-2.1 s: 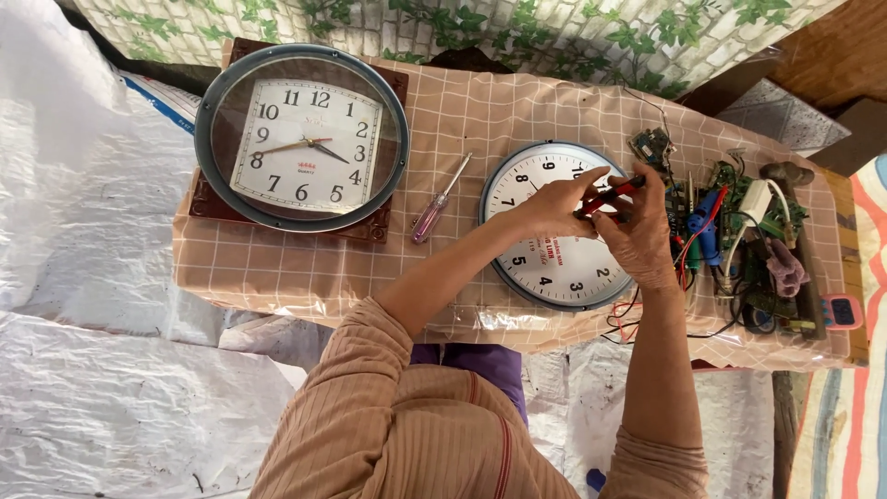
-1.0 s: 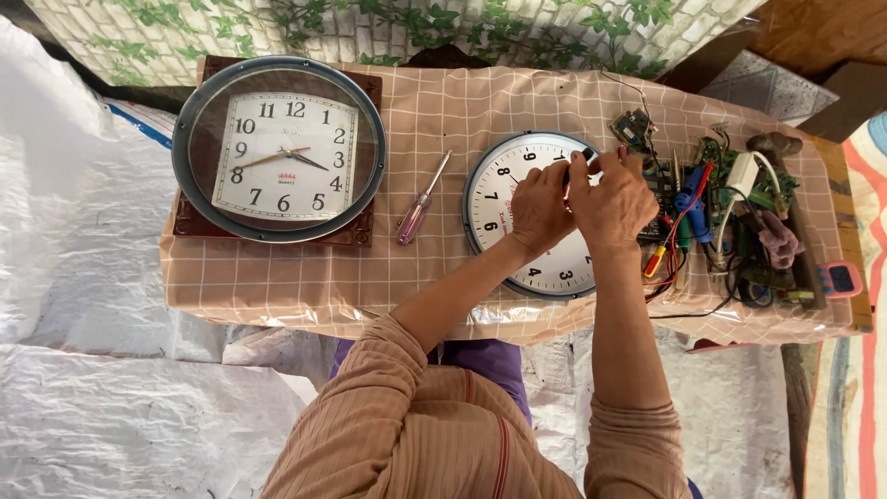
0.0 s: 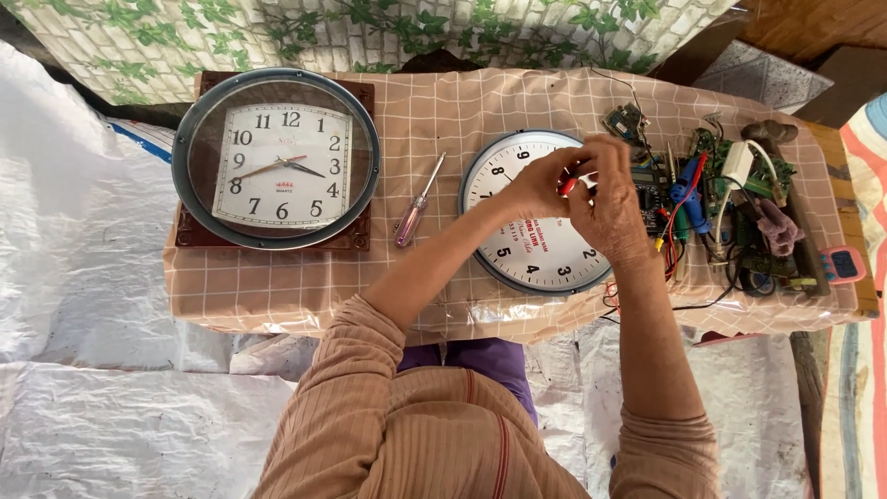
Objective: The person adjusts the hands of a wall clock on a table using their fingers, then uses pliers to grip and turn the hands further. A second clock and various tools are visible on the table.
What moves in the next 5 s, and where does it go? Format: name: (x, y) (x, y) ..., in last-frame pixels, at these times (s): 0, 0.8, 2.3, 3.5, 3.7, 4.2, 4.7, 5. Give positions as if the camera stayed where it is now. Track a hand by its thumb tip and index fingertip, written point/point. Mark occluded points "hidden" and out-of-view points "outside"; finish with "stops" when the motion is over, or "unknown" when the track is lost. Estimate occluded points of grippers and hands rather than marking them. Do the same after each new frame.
left hand: (580, 210)/(595, 153) (564, 186)/(570, 161) (554, 173)/(567, 155) (568, 196)/(577, 167) (567, 213)/(588, 166) (585, 210)/(587, 165) (572, 193)/(568, 180) (567, 172)/(562, 162)
right hand: (582, 185)/(577, 157) (569, 165)/(602, 147) (603, 160)/(611, 145) (579, 173)/(585, 163) (575, 182)/(579, 156) (574, 172)/(613, 134) (614, 148)/(602, 139) (601, 147)/(605, 132)

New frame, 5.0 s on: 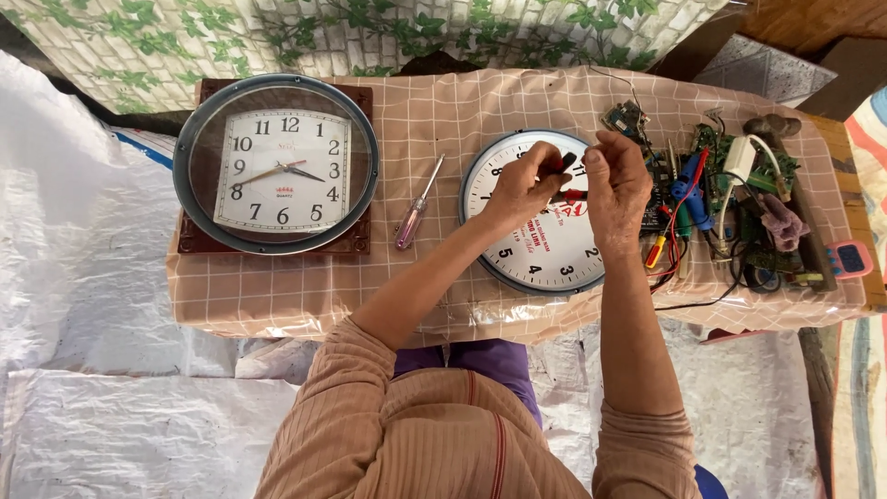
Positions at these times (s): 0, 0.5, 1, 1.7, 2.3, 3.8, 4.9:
left hand: (565, 175)/(560, 164) (566, 171)/(558, 162) (575, 175)/(573, 163) (582, 181)/(581, 168) (587, 178)/(586, 167) (587, 179)/(590, 167) (573, 182)/(575, 172)
right hand: (597, 149)/(601, 134) (622, 189)/(608, 176) (585, 193)/(593, 198) (585, 192)/(592, 201) (586, 192)/(592, 202) (584, 188)/(592, 199) (584, 186)/(593, 190)

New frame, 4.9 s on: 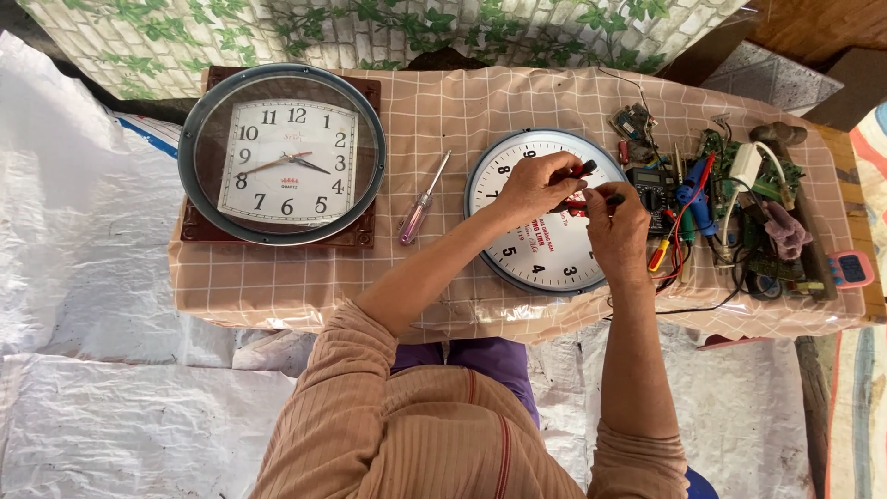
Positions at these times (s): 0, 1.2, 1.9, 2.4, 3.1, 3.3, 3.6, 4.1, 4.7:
red and black pliers: (574, 193) (571, 181) (583, 171) (586, 181) (588, 171) (591, 173) (590, 171) (579, 181) (584, 181)
left hand: (582, 182)/(584, 172) (590, 214)/(581, 146) (586, 204)/(578, 172) (570, 219)/(609, 168) (582, 205)/(579, 168) (581, 209)/(576, 178) (575, 214)/(577, 183) (603, 204)/(615, 187) (578, 221)/(602, 167)
right hand: (592, 186)/(601, 190) (584, 164)/(587, 154) (569, 165)/(599, 161) (578, 190)/(583, 153) (569, 163)/(619, 136) (569, 159)/(622, 140) (577, 173)/(613, 135) (561, 197)/(570, 128) (582, 193)/(608, 136)

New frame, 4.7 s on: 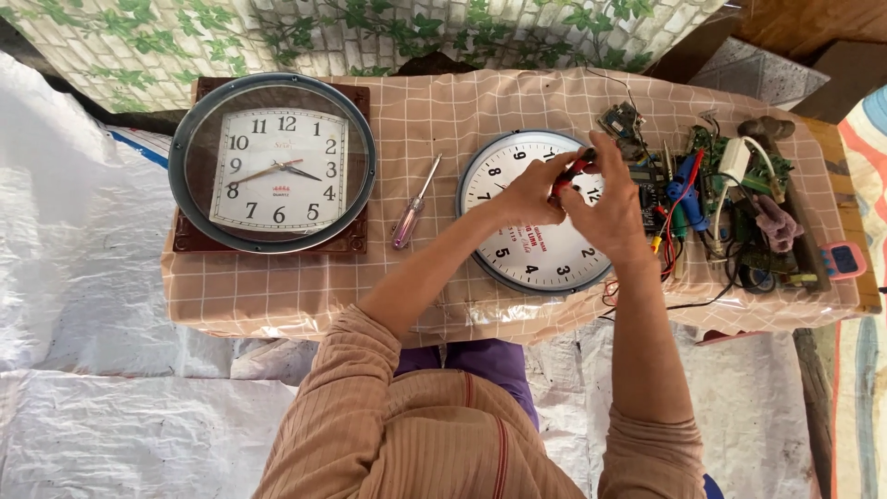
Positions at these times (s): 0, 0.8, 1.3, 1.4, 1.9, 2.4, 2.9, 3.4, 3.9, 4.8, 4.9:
black clock minute hand: (502, 187) hidden hidden hidden (507, 212) (510, 219) (514, 214) (514, 214) (514, 214) hidden hidden
left hand: (567, 217)/(589, 163) (572, 177)/(576, 161) (557, 186)/(572, 169) (553, 183)/(566, 170) (558, 220)/(581, 185) (556, 217)/(581, 174) (552, 199)/(563, 185) (541, 195)/(565, 182) (546, 199)/(560, 194) (579, 200)/(567, 159) (578, 199)/(564, 163)
right hand: (570, 189)/(592, 131) (588, 140)/(585, 125) (591, 130)/(585, 125) (588, 130)/(583, 125) (591, 115)/(572, 116) (609, 154)/(589, 146) (581, 178)/(583, 173) (584, 175)/(584, 172) (581, 176)/(583, 169) (575, 156)/(568, 146) (566, 153)/(563, 142)

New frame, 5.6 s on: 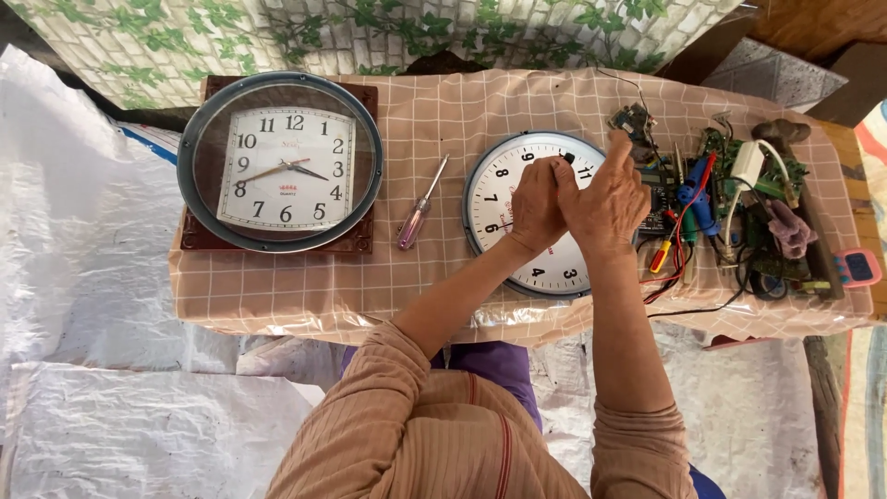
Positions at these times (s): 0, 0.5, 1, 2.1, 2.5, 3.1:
left hand: (570, 192)/(564, 166) (570, 214)/(582, 165) (580, 184)/(564, 168) (568, 203)/(569, 150) (584, 203)/(577, 166) (566, 187)/(550, 194)
right hand: (553, 157)/(611, 135) (569, 179)/(579, 137) (565, 172)/(584, 129) (564, 171)/(604, 114) (568, 167)/(600, 115) (583, 159)/(587, 156)

